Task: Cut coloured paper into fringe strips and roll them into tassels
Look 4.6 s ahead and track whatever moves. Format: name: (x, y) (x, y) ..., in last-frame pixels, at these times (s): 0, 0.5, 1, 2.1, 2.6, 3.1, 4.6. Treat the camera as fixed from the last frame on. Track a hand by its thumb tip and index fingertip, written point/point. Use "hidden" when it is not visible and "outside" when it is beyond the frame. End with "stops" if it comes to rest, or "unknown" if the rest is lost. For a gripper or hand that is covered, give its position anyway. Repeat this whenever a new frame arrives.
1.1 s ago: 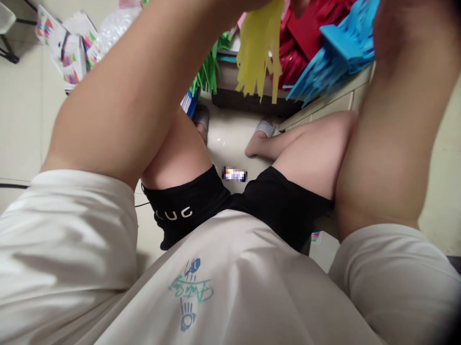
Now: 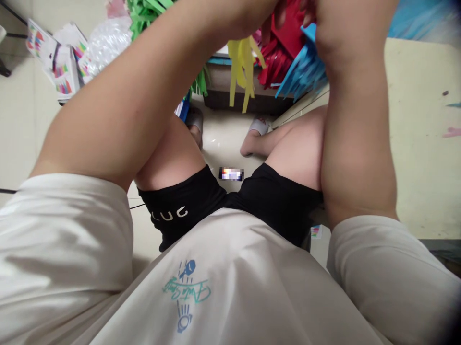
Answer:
yellow paper tassel: hidden hidden (237, 55) (240, 58) (239, 60) (239, 57) (246, 64)

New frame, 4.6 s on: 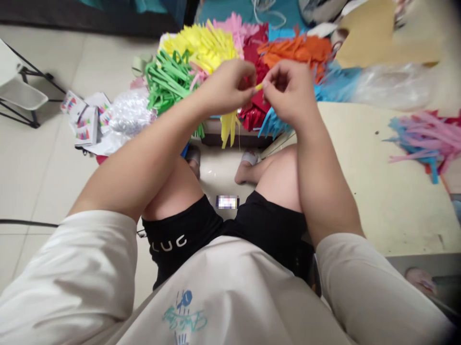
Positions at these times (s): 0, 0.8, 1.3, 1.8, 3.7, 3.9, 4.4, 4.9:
yellow paper tassel: (230, 120) (238, 116) (330, 115) outside hidden hidden hidden hidden
stack of green fringed paper: (170, 80) (170, 80) (170, 80) (170, 80) (170, 80) (170, 80) (178, 82) (174, 65)
pink fringed paper: (197, 76) (197, 76) (197, 76) (197, 76) (218, 84) (217, 84) (226, 75) (221, 81)

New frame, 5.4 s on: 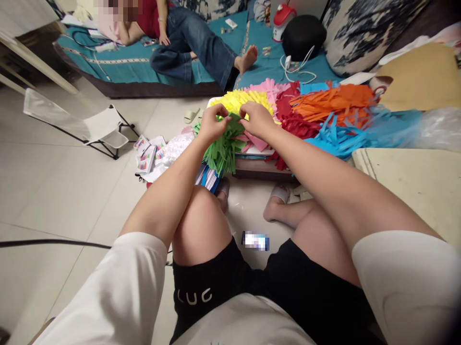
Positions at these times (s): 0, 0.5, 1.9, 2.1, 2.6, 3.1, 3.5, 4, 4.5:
single green fringed paper sheet: hidden hidden hidden hidden (230, 124) (235, 109) (244, 66) (328, 134) outside
stack of green fringed paper: (223, 142) (222, 142) (216, 140) (216, 140) (214, 142) (214, 145) (215, 145) (219, 142) (329, 203)
right hand: (239, 121)/(238, 118) (234, 126)/(232, 117) (233, 120)/(235, 124) (234, 118)/(238, 123) (230, 110)/(234, 114) (239, 83)/(237, 86) (263, 19)/(262, 27) unknown

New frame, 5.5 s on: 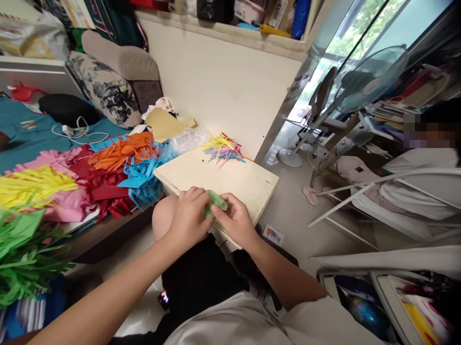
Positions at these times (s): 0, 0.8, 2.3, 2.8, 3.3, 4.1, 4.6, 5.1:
single green fringed paper sheet: (216, 200) (228, 215) (229, 194) (232, 198) (233, 199) (219, 194) (228, 205) (226, 207)
left hand: (210, 211)/(207, 214) (222, 203)/(229, 197) (212, 195)/(210, 189) (222, 209)/(228, 197) (217, 204)/(221, 205) (166, 183)/(174, 183) (232, 226)/(231, 202) (216, 213)/(223, 205)
right hand: (207, 207)/(214, 205) (239, 208)/(239, 204) (241, 201)/(245, 195) (234, 204)/(236, 197) (269, 192)/(266, 184) (246, 213)/(239, 204) (252, 221)/(243, 212) (239, 224)/(232, 213)

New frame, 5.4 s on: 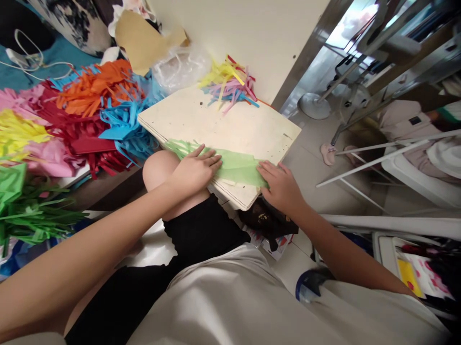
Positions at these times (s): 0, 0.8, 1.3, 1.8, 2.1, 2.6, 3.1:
single green fringed paper sheet: (232, 167) (232, 172) (230, 169) (232, 168) (227, 165) (222, 160) (236, 161)
left hand: (212, 168)/(222, 163) (211, 176)/(221, 168) (212, 176)/(221, 167) (212, 177)/(222, 168) (207, 170)/(217, 163) (188, 151)/(206, 134) (229, 157)/(238, 148)
right hand: (264, 184)/(255, 167) (240, 162)/(234, 158) (242, 174)/(249, 163) (269, 152)/(266, 150) (238, 186)/(234, 176) (249, 173)/(244, 178) (251, 171)/(251, 175)

